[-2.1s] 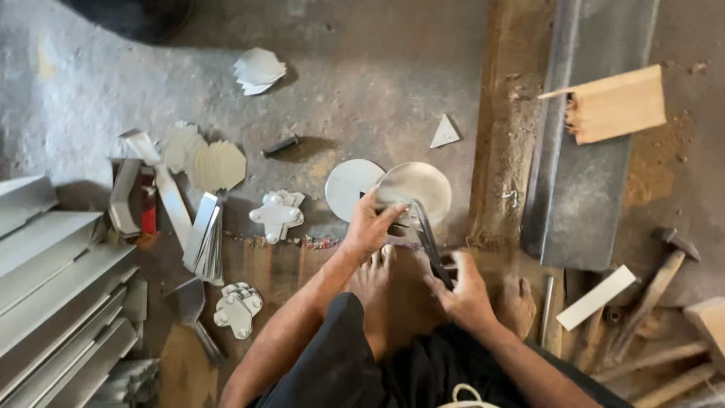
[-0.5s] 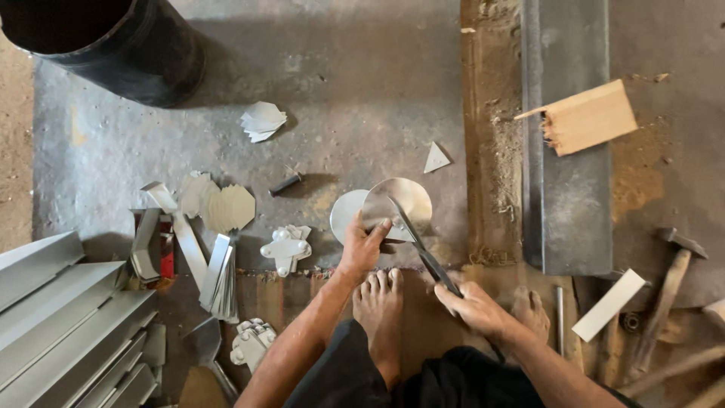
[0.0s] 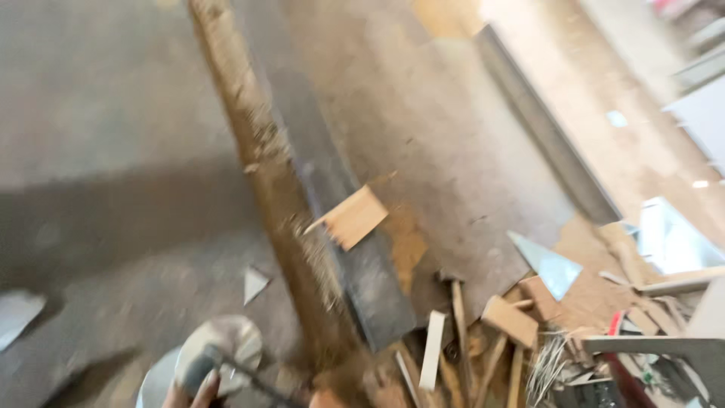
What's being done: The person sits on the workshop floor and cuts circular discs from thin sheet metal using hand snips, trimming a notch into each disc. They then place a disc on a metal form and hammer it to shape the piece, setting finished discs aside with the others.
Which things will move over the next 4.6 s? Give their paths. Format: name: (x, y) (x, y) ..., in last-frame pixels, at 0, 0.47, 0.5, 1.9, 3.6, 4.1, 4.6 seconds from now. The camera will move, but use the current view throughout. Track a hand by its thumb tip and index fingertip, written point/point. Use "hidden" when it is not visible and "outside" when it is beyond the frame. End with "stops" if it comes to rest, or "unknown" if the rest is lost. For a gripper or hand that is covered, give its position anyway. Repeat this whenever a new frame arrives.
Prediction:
hand snips: (258, 383) outside outside (261, 394) hidden hidden (227, 352)
notched sheet metal disc: (221, 351) (237, 358) (242, 365) (103, 367) outside outside (208, 378)
left hand: (217, 348)/(205, 338) (233, 364)/(224, 351) (236, 369)/(226, 355) (97, 398)/(103, 387) outside outside (173, 397)/(178, 396)
right hand: (291, 393)/(287, 393) outside outside outside/(272, 387) outside/(27, 308) unknown

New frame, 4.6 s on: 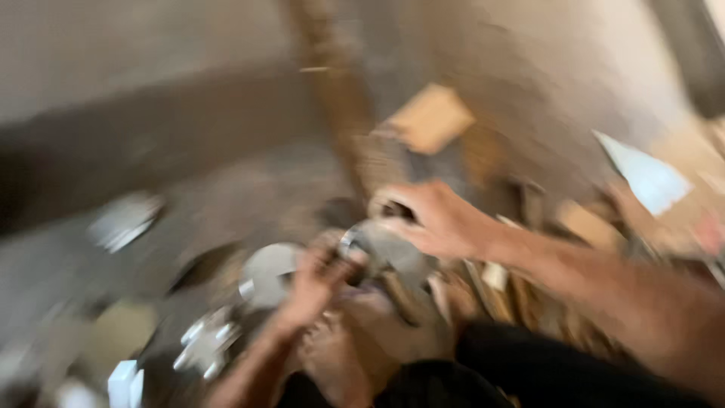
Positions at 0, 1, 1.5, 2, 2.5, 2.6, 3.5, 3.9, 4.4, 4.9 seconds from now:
notched sheet metal disc: (383, 252) (433, 195) (438, 192) (444, 191) (250, 191) stops
notched sheet metal disc: (270, 273) (270, 273) (270, 273) (270, 273) (270, 273) (270, 273) (299, 237) (427, 202) (446, 202) (430, 202)
hammer with thick brown handle: hidden (553, 208) (505, 216) (514, 248) (503, 245) (503, 243) (508, 237) (494, 225) (539, 219) (550, 231)
left hand: (361, 264)/(361, 264) (425, 204)/(420, 203) (435, 201)/(428, 199) (437, 197)/(434, 197) (244, 210)/(197, 213) (283, 244)/(251, 222) (297, 240)/(293, 233) (435, 208)/(431, 201) (459, 210)/(470, 202) (440, 206)/(430, 190)
right hand: (395, 227)/(390, 215) (556, 223)/(567, 223) (540, 246)/(538, 219) (550, 268)/(546, 239) (458, 282)/(454, 272) (459, 280)/(454, 270) (510, 260)/(504, 243) (557, 245)/(560, 223) (544, 221)/(546, 201) (498, 222)/(497, 198)

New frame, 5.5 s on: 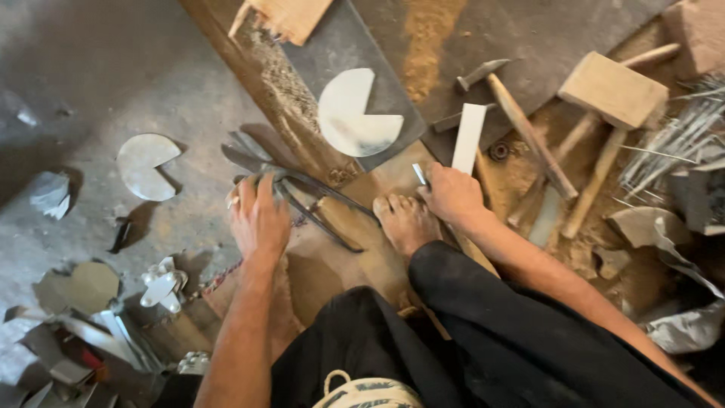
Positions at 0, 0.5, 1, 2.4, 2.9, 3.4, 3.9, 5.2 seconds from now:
notched sheet metal disc: (355, 114) (355, 114) (355, 114) (372, 101) (367, 86) stops
rectangular metal strip: (468, 139) (468, 139) (399, 123) (360, 108) (363, 106) stops
steel scriber rod: (424, 179) (486, 128) (415, 85) (401, 91) (448, 28) (468, 107) (440, 86) (412, 80)
left hand: (281, 203)/(270, 177) (288, 180)/(279, 162) (397, 142)/(381, 80) (379, 143)/(339, 74) (378, 147)/(343, 76) (379, 152)/(342, 82) (376, 144)/(338, 73) (375, 144)/(339, 71)
right hand: (423, 190)/(437, 179) (464, 135)/(484, 129) (409, 108)/(414, 110) (397, 113)/(405, 96) (431, 46)/(437, 57) (439, 88)/(424, 114) (411, 72)/(398, 69) (380, 61)/(381, 66)

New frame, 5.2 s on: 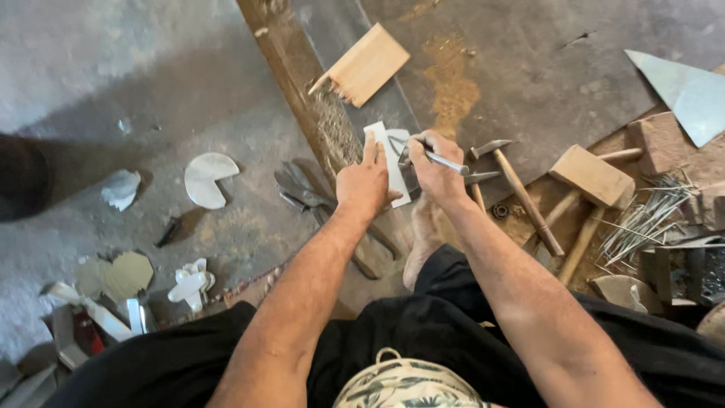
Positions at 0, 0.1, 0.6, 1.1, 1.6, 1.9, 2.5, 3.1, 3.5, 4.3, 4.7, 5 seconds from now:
notched sheet metal disc: (399, 147) (399, 147) (399, 147) (392, 170) (404, 169) (410, 168) (412, 172) (414, 168) (414, 168) (414, 168) (414, 168) (400, 162)
rectangular metal strip: (389, 164) (389, 163) (389, 160) (371, 137) (352, 138) (383, 157) (388, 158) (391, 159) (391, 158) (391, 155) (408, 117) outside
steel scriber rod: (435, 156) (432, 160) (463, 209) (397, 126) (435, 149) (431, 150) (431, 151) (506, 136) (457, 178) (451, 218) (511, 170) outside
left hand: (398, 200)/(378, 141) (399, 197)/(378, 141) (399, 191)/(375, 137) (376, 173)/(353, 128) (358, 167)/(333, 120) (390, 189)/(372, 137) (396, 188)/(382, 136) (396, 188)/(388, 139) (398, 189)/(390, 140) (396, 181)/(393, 142) (415, 156)/(390, 104) (442, 163)/(434, 120)
right hand: (413, 140)/(413, 143) (412, 143)/(413, 145) (439, 192)/(443, 195) (408, 137)/(392, 116) (426, 164)/(430, 159) (428, 163)/(435, 156) (428, 163)/(445, 158) (500, 114)/(482, 129) (445, 163)/(434, 159) (437, 192)/(427, 186) (499, 163)/(495, 142) outside

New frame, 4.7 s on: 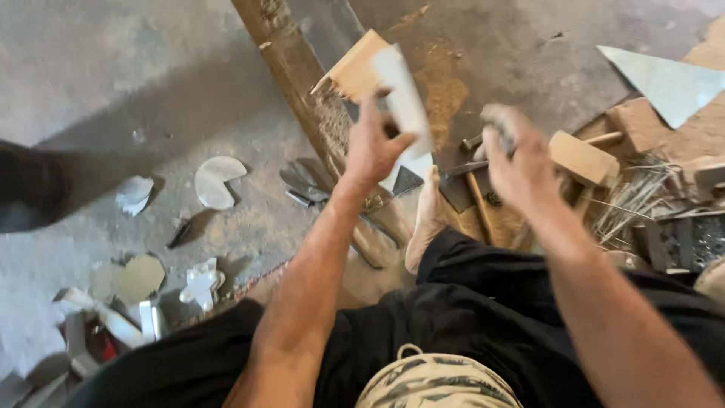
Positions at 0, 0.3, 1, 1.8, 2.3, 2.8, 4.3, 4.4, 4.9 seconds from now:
notched sheet metal disc: (408, 168) (396, 161) (371, 144) (405, 190) (425, 144) (443, 103) (458, 17) (442, 24) (405, 51)
rectangular metal strip: (403, 100) (693, 115) outside hidden hidden hidden hidden hidden hidden
steel scriber rod: (501, 138) (683, 109) (564, 192) (494, 240) stops
splintered wooden block: (360, 66) (360, 66) (360, 66) (360, 66) (360, 66) (360, 66) (408, 29) (413, 53) (411, 77)
short steel punch: (298, 197) hidden hidden hidden hidden hidden hidden hidden (321, 80)
left hand: (412, 136)/(386, 89) (437, 138)/(427, 98) (371, 160)/(366, 153) (419, 168)/(425, 152) (329, 204)/(327, 198) (428, 93)/(415, 78) (403, 50)/(395, 39) (403, 64)/(399, 53) (345, 56)/(343, 52)
right hand: (490, 134)/(485, 116) (713, 143)/(719, 148) outside (504, 216)/(502, 218) unknown

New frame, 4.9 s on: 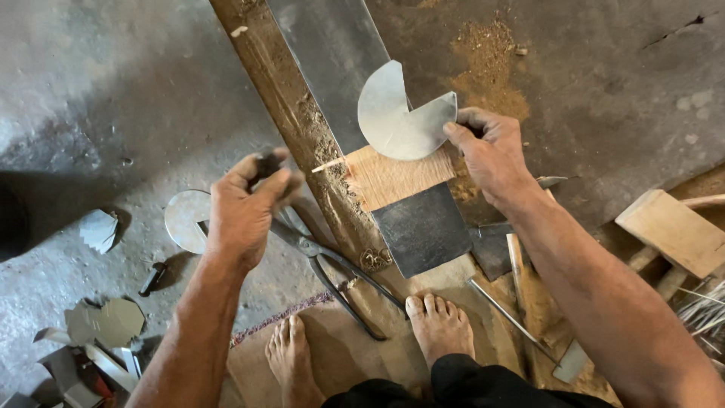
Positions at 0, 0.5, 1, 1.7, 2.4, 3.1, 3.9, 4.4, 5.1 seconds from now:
notched sheet metal disc: (401, 118) (408, 114) (399, 115) (392, 123) (401, 121) (407, 122) (403, 129) (407, 130) (401, 135)
dark-headed hammer with slim handle: (520, 278) (520, 278) (520, 278) (538, 252) (523, 235) (507, 252) stops
short steel punch: (267, 165) (400, 115) (411, 139) (409, 148) (389, 123) (339, 79) (332, 131) (335, 124) (404, 158)
left hand: (285, 172)/(285, 155) (412, 129)/(416, 109) (416, 153)/(415, 134) (412, 161)/(411, 141) (395, 131)/(396, 125) (367, 76)/(361, 77) (348, 120)/(352, 124) (350, 141)/(351, 120) (409, 172)/(409, 154)
right hand: (447, 127)/(441, 125) (444, 128)/(439, 125) (511, 244)/(541, 253) (546, 278)/(553, 275) (510, 221)/(530, 227) (448, 122)/(446, 122) (448, 134)/(444, 129) (444, 124)/(442, 120) (497, 174)/(530, 184)

